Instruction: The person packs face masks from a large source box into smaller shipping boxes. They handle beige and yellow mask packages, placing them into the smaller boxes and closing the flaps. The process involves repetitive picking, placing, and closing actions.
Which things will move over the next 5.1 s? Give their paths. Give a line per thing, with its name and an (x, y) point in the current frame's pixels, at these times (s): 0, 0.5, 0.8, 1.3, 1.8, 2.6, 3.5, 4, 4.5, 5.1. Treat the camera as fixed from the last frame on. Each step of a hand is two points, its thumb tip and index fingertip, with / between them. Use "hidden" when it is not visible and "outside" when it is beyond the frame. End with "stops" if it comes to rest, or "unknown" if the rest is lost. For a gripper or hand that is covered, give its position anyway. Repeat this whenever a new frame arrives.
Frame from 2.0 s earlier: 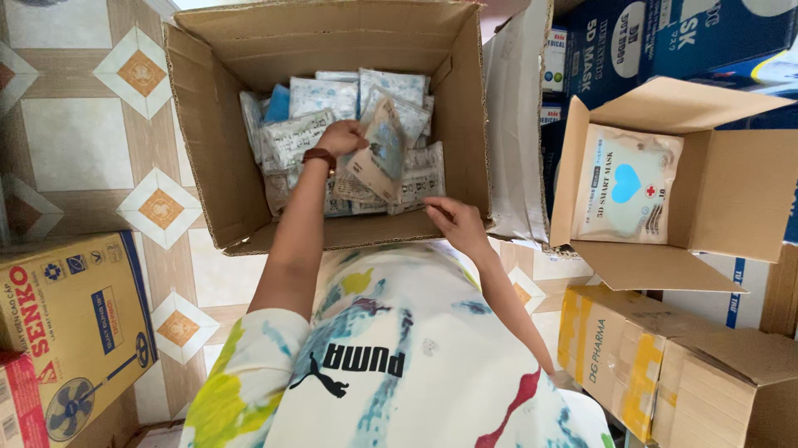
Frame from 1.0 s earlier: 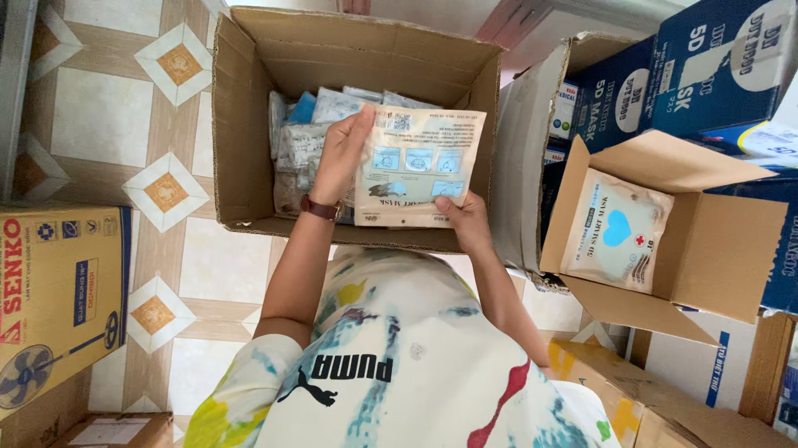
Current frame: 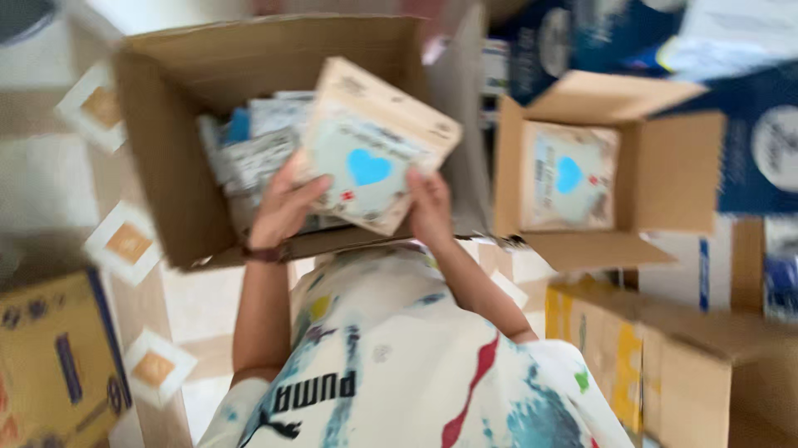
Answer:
beige mask package with blue heart: (372, 149) (375, 191) (504, 214) (640, 170) (567, 179) (543, 181) (577, 167) stops
beige mask package with blue heart: hidden hidden (336, 177) (336, 177) (336, 177) (336, 177) (336, 177) (336, 177) (341, 113) (401, 115)
left hand: (326, 182)/(322, 146) (315, 189)/(319, 148) (415, 192)/(431, 150) (495, 145)/(508, 102) (464, 190)/(474, 159) (455, 187)/(465, 165) (336, 111)/(327, 114) (329, 177)/(292, 157) (335, 129)/(333, 107) (412, 198)/(414, 159)
right hand: (413, 170)/(404, 159) (415, 253)/(414, 208) (567, 319)/(568, 223) (685, 186)/(689, 161) (599, 182)/(594, 169) (535, 223)/(529, 185) (419, 223)/(411, 212) (412, 202)/(404, 199) (396, 194)/(389, 185) (433, 155)/(414, 150)

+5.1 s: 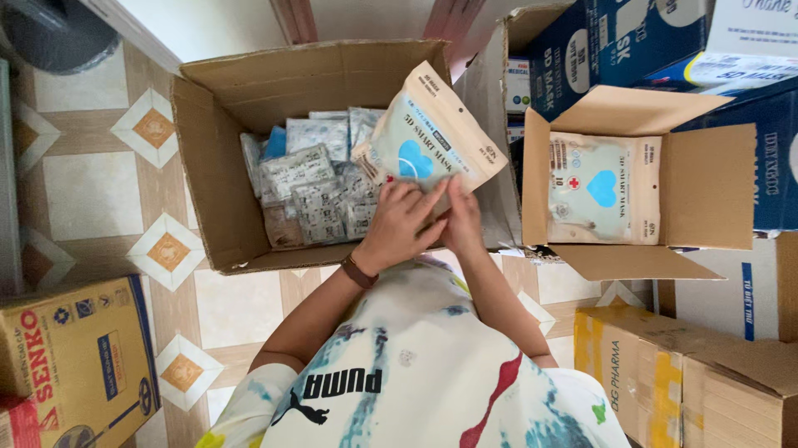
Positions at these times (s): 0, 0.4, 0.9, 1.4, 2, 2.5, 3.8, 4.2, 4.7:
beige mask package with blue heart: (428, 139) (409, 176) (403, 178) (693, 199) (606, 205) (617, 209) (712, 224) stops
small cardboard box with white 'Thank you!' flaps: (623, 187) (623, 187) (623, 187) (623, 187) (623, 187) (623, 187) (623, 187) (596, 199) (591, 204)
left hand: (436, 218)/(439, 181) (364, 168)/(358, 151) (336, 170)/(339, 165) (463, 202)/(471, 176) (450, 206)/(457, 200) (455, 205)/(461, 200) (519, 236)/(528, 199) (536, 266)/(560, 224) (523, 294)/(560, 235)
right hand: (458, 177)/(440, 172) (444, 191)/(429, 180) (411, 245)/(425, 214) (708, 196)/(712, 185) (613, 164)/(604, 157) (592, 199)/(595, 154) (715, 255)/(754, 243) (721, 306)/(697, 258) (734, 260)/(641, 215)

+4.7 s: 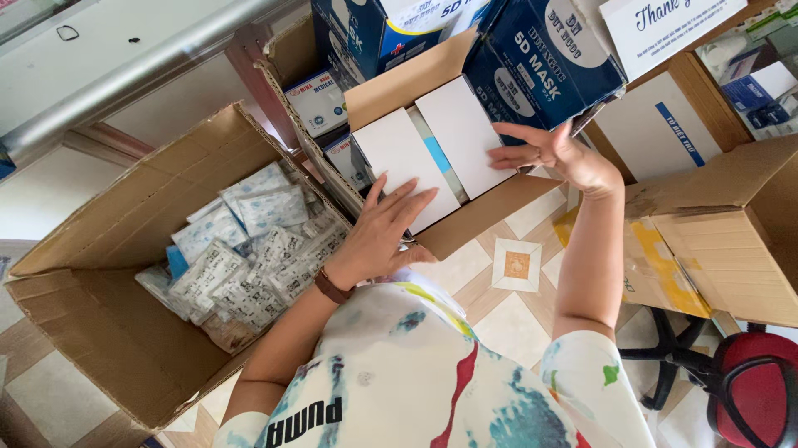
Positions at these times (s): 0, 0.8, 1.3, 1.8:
small cardboard box with white 'Thank you!' flaps: (434, 152) (433, 155) (431, 148) (437, 130)
left hand: (433, 261)/(432, 192) (391, 197)/(356, 134) (400, 205)/(380, 150) (406, 194)/(386, 133)
right hand: (573, 128)/(501, 128) (488, 173)/(515, 152) (491, 164)/(511, 142) (509, 139)/(519, 122)

